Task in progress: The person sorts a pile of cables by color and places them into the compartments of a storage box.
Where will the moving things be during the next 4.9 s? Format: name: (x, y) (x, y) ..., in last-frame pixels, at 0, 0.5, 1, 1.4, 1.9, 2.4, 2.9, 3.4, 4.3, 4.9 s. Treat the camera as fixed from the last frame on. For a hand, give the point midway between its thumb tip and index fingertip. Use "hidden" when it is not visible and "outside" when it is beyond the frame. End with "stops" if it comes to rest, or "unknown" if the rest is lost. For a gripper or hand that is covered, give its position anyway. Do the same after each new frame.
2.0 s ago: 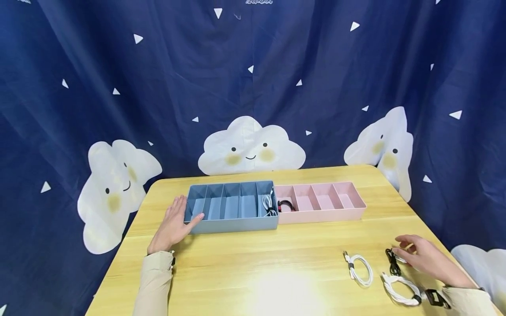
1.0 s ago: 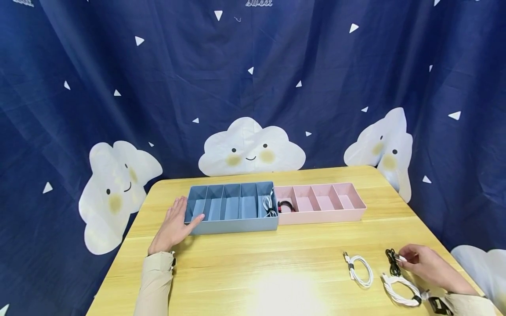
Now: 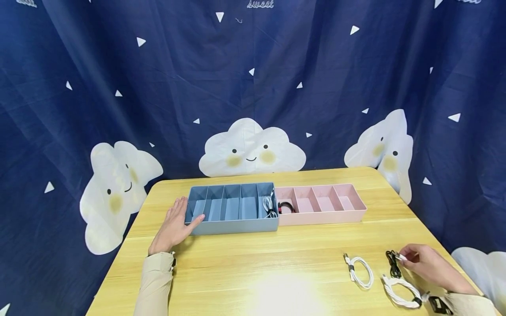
small white cable with red tie: (402, 257) (401, 254) (398, 251) (393, 250) (387, 248) (378, 244) (371, 240) (365, 235) (352, 227) (344, 223)
right hand: (400, 261) (398, 257) (396, 255) (391, 253) (384, 252) (376, 249) (368, 246) (363, 242) (350, 233) (344, 227)

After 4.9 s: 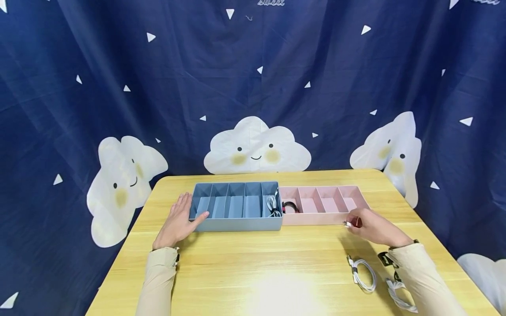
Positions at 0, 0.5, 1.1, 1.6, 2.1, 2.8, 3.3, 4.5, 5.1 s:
small white cable with red tie: (349, 225) (339, 218) (330, 211) (321, 205) (314, 200) (306, 195) (301, 193) (288, 189) (283, 188)
right hand: (349, 229) (339, 224) (332, 217) (324, 211) (317, 206) (308, 200) (300, 198) (290, 194) (286, 192)

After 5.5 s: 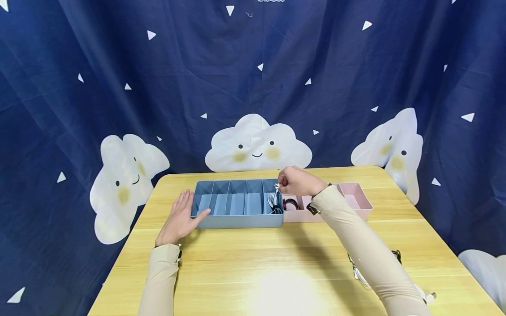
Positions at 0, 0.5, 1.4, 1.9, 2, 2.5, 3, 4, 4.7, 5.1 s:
small white cable with red tie: (278, 186) (271, 187) (260, 189) (256, 191) (256, 192) (253, 193) (251, 194) stops
right hand: (280, 190) (273, 191) (264, 193) (260, 195) (259, 195) (256, 197) stops

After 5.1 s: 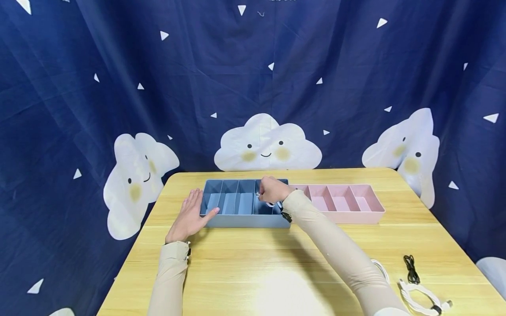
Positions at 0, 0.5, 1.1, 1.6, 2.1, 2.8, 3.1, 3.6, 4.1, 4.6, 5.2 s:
right hand: (262, 198) (261, 198) (262, 197) (262, 198) (265, 198) (278, 197) (282, 199) (291, 202) (303, 204) (317, 208) (328, 214)

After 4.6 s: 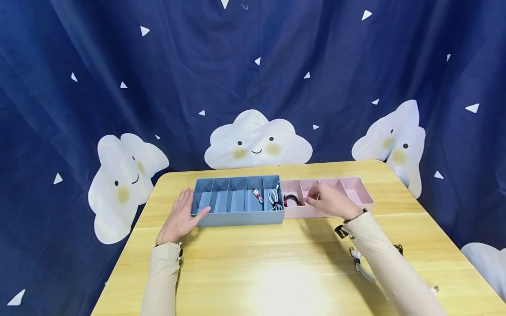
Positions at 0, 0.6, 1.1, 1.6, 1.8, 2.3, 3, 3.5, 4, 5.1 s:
coiled white cable with black strap: (361, 266) (361, 266) (361, 266) (361, 266) (361, 266) (361, 266) (361, 266) (361, 266) (365, 258) (362, 255)
right hand: (307, 203) (318, 209) (328, 217) (335, 226) (339, 230) (343, 237) (349, 250) (350, 260) (353, 265) (353, 262)

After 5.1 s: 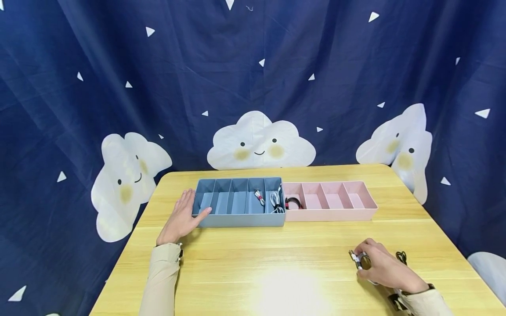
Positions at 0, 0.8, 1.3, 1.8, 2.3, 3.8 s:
coiled white cable with black strap: (362, 264) (356, 257) (353, 250) (350, 243) (348, 239) (339, 228)
right hand: (355, 268) (351, 262) (348, 256) (345, 248) (343, 242) (335, 230)

